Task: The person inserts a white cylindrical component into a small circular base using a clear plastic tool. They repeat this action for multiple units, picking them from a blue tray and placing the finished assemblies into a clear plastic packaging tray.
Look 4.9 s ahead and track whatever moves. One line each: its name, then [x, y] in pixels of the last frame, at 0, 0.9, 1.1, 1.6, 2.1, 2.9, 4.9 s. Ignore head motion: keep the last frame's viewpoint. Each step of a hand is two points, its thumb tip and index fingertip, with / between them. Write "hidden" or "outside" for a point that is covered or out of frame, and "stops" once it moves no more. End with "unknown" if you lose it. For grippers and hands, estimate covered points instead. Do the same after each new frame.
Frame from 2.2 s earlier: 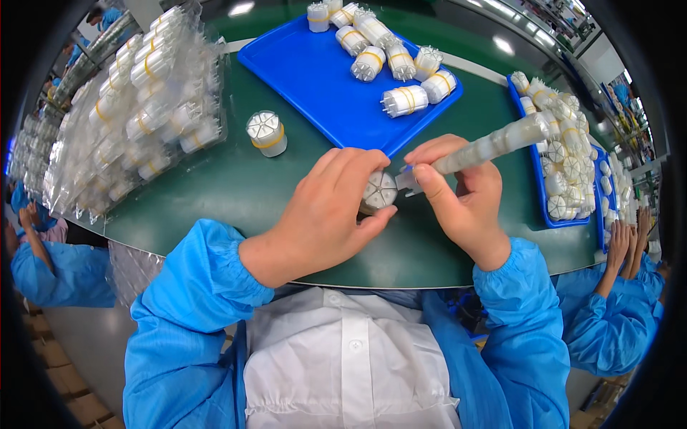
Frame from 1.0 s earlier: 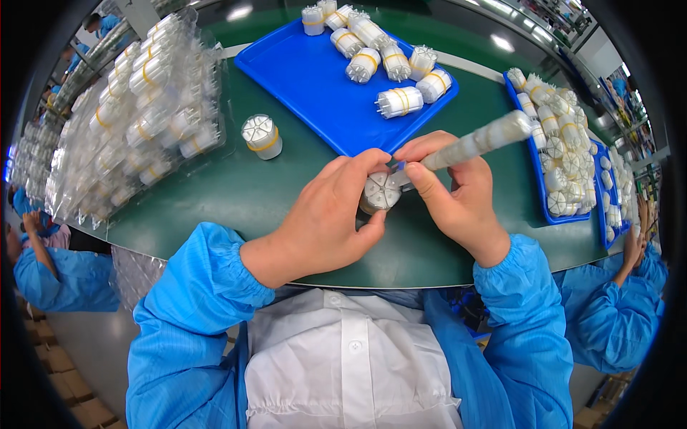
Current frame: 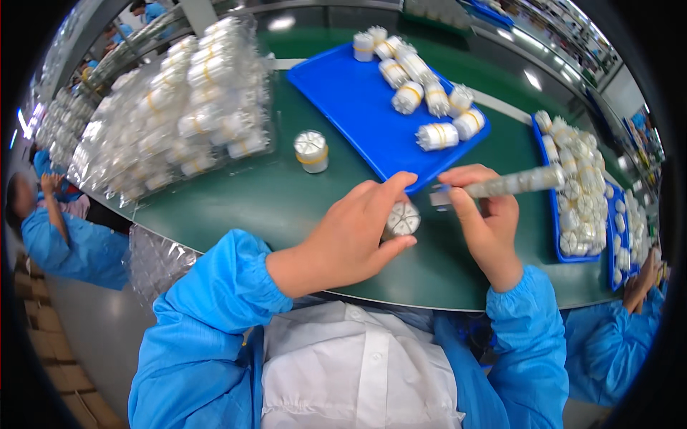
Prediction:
clear plastic tube tool: [500, 187] [477, 187] [477, 192] [474, 193] [463, 195] [502, 176] [490, 182]
white bundle with yellow band: [401, 220] [239, 167] hidden hidden hidden hidden hidden
white bundle with yellow band: [311, 151] [245, 117] [143, 66] hidden hidden hidden hidden
white bundle with yellow band: [408, 98] [408, 98] [408, 98] [408, 98] [408, 98] [405, 203] [413, 215]
left hand: [404, 241]/[413, 176] [240, 123]/[223, 91] [145, 52]/[130, 50] [144, 53]/[137, 65] [391, 119]/[389, 103] [407, 223]/[415, 181] [408, 233]/[421, 179]
right hand: [450, 190]/[452, 182] [438, 196]/[441, 187] [440, 200]/[444, 191] [436, 198]/[441, 189] [429, 198]/[438, 190] [449, 184]/[451, 173] [439, 196]/[441, 188]

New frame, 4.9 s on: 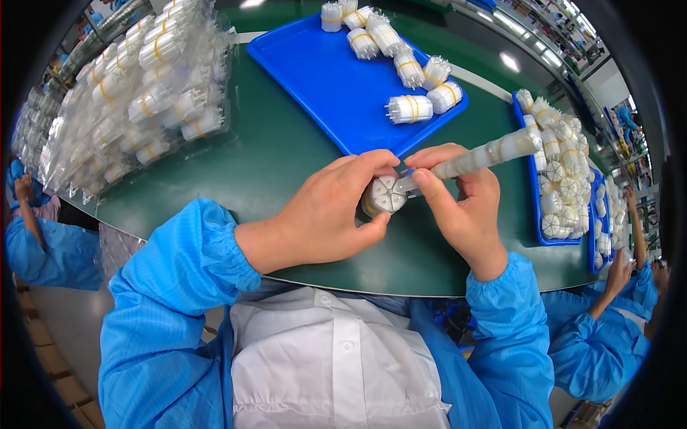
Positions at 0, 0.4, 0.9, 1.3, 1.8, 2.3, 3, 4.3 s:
clear plastic tube tool: [472, 161] [487, 163] [486, 156] [469, 158] [487, 148] [490, 137] [478, 157] [481, 153]
white bundle with yellow band: [385, 195] [386, 193] [388, 193] [389, 195] [267, 128] [260, 133] stops
white bundle with yellow band: [409, 109] [409, 109] [409, 109] [409, 109] [409, 109] [414, 108] [396, 188] [396, 193]
left hand: [379, 215]/[394, 155] [381, 214]/[393, 153] [381, 215]/[396, 152] [388, 218]/[402, 152] [266, 138]/[269, 89] [406, 115]/[400, 92] [397, 209]/[409, 158] [393, 212]/[403, 155]
right hand: [414, 174]/[416, 166] [422, 171]/[425, 162] [428, 165]/[426, 157] [414, 172]/[413, 164] [432, 153]/[431, 145] [440, 141]/[441, 134] [424, 168]/[428, 160] [423, 167]/[423, 161]

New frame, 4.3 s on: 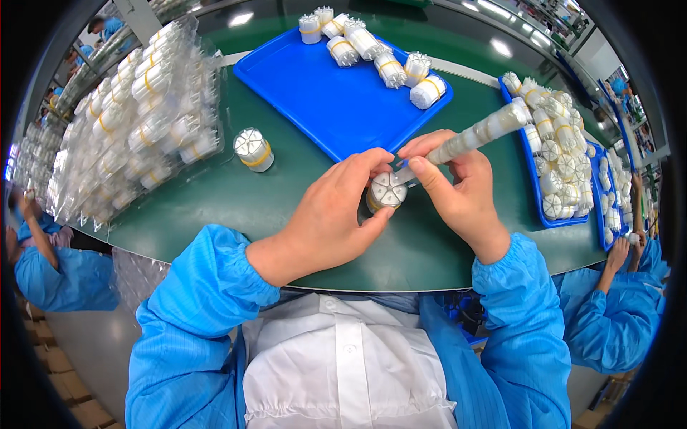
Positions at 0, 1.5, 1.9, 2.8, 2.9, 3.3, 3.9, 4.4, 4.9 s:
clear plastic tube tool: [465, 142] [472, 137] [455, 148] [451, 149] [451, 149] [444, 171] [422, 187] [425, 157] [467, 144]
white bundle with yellow band: [253, 150] [253, 150] [253, 150] [76, 111] hidden hidden hidden hidden hidden
white bundle with yellow band: [386, 192] [375, 198] [228, 184] hidden hidden hidden hidden hidden hidden
white bundle with yellow band: [364, 43] [364, 43] [364, 43] [364, 43] [364, 43] [364, 43] [370, 46] [330, 75] [375, 195]
left hand: [386, 211]/[389, 155] [368, 217]/[370, 151] [233, 195]/[219, 137] [83, 107]/[73, 103] [89, 103]/[82, 105] [77, 98]/[81, 96] [375, 54]/[361, 26] [329, 101]/[335, 63] [376, 217]/[378, 172]
right hand: [409, 163]/[409, 158] [420, 153]/[417, 148] [410, 166]/[408, 160] [413, 162]/[417, 159] [414, 163]/[418, 159] [403, 182]/[407, 174] [396, 186]/[399, 173] [402, 169]/[411, 158] [415, 158]/[415, 153]

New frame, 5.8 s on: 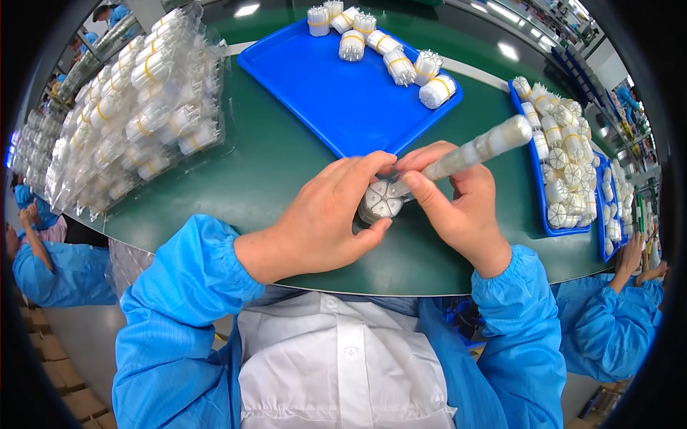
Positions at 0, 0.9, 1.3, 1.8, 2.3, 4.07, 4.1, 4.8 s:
clear plastic tube tool: [466, 157] [482, 157] [476, 161] [487, 148] [467, 143] [475, 155] [474, 156] [462, 170]
white bundle with yellow band: [381, 202] [388, 207] [388, 207] [389, 205] [385, 206] [254, 138] stops
white bundle with yellow band: [352, 45] [352, 45] [352, 45] [352, 45] [352, 45] [373, 197] stops
left hand: [383, 219]/[394, 157] [382, 227]/[388, 162] [377, 227]/[392, 162] [381, 227]/[392, 157] [382, 230]/[389, 161] [373, 221]/[384, 176] stops
right hand: [405, 177]/[407, 168] [417, 176]/[418, 170] [414, 179]/[414, 173] [422, 170]/[422, 163] [423, 161]/[419, 156] [410, 170]/[415, 163] [409, 173]/[414, 166] [398, 185]/[404, 174]

